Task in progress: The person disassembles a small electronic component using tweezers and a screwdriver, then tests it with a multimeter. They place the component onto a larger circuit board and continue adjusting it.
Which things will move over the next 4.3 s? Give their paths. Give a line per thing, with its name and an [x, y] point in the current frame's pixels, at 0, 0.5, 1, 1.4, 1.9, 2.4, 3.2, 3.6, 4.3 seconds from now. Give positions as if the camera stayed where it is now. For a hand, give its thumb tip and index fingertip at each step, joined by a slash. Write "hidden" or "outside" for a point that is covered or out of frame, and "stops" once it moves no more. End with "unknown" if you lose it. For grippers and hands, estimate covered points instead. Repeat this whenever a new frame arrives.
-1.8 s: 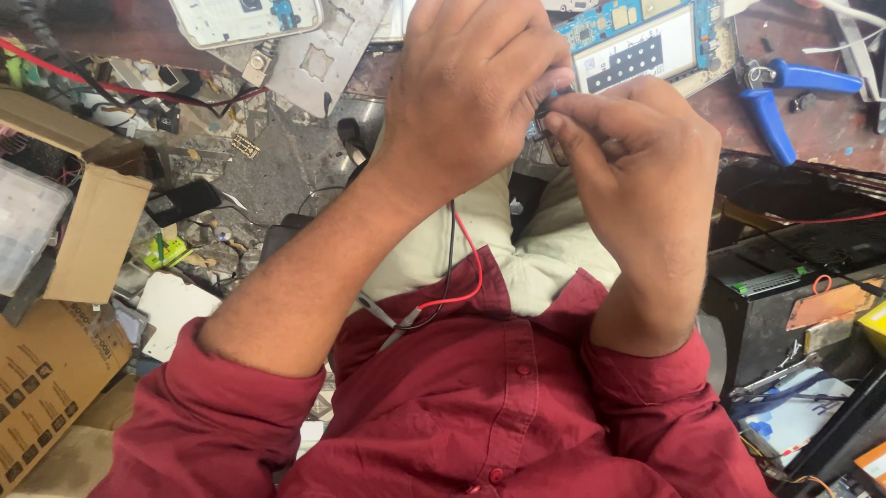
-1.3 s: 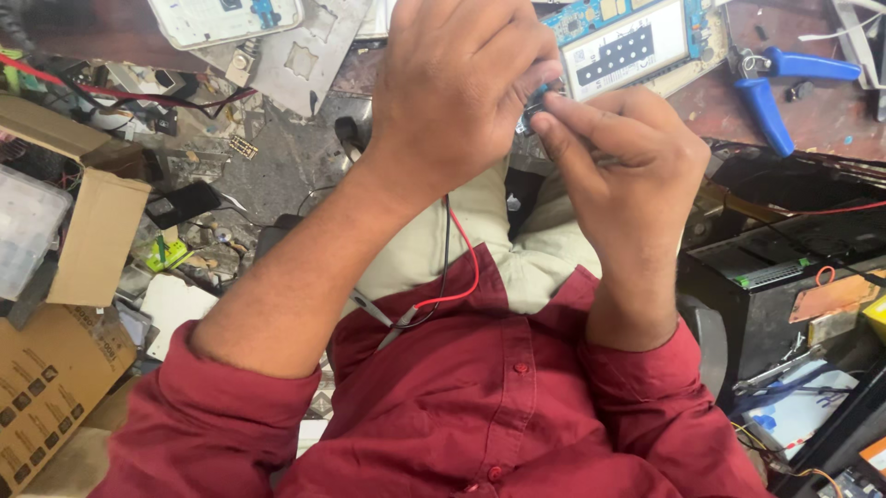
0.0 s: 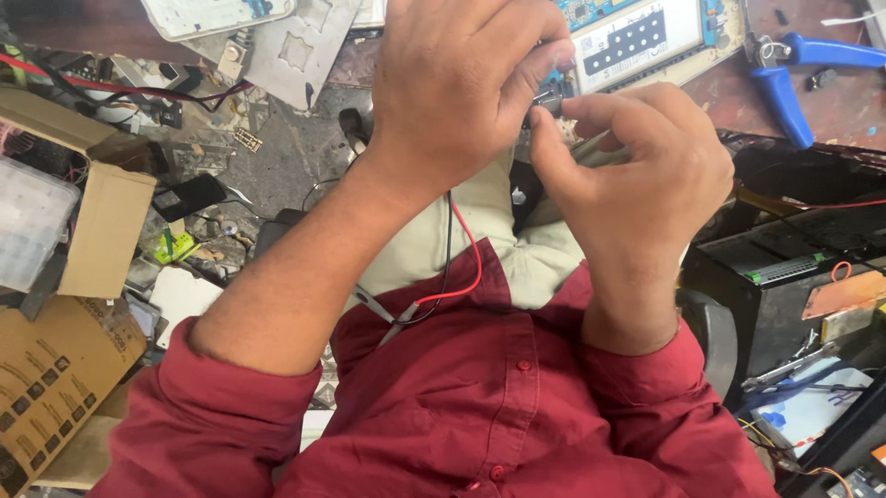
right hand: [552, 119]/[572, 108] [556, 127]/[571, 109] [574, 117]/[575, 110] [580, 113]/[587, 110] [591, 124]/[575, 103] [575, 119]/[569, 103] [559, 140]/[557, 99] [543, 174]/[551, 102] [542, 171]/[552, 105]

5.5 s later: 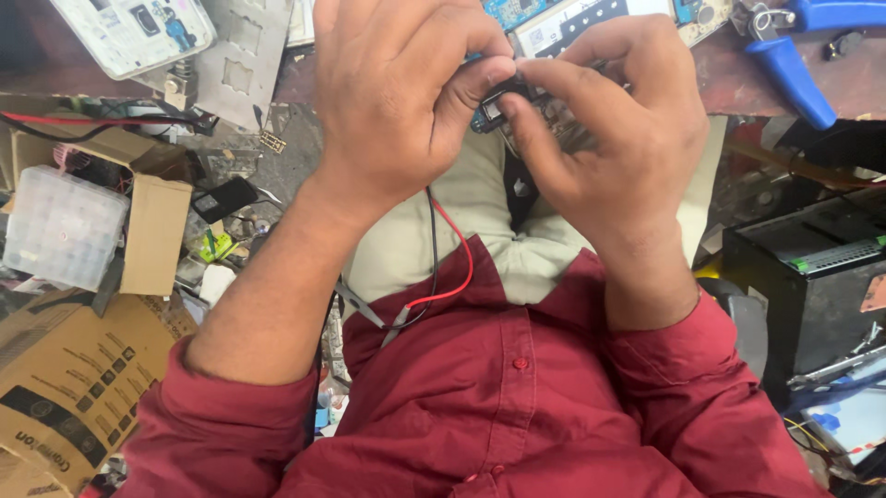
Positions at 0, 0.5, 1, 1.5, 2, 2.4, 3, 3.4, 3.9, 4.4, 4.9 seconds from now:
small blue circuit board with black component: [498, 102] [491, 82] [490, 88] [497, 89] [495, 89] [493, 82] [490, 77] [496, 78] [448, 35] [453, 30] [453, 50]
left hand: [502, 67]/[490, 55] [507, 102]/[490, 66] [501, 103]/[482, 76] [477, 105]/[479, 75] [466, 105]/[476, 72] [469, 96]/[475, 71] [480, 94]/[476, 74] [474, 84]/[463, 75] [469, 47]/[454, 37] [463, 29]/[451, 20] [470, 63]/[458, 42]
right hand: [529, 106]/[537, 82] [529, 96]/[541, 77] [532, 99]/[535, 78] [538, 96]/[541, 76] [522, 96]/[532, 71] [518, 91]/[528, 75] [514, 91]/[525, 62] [538, 73]/[560, 33] unknown

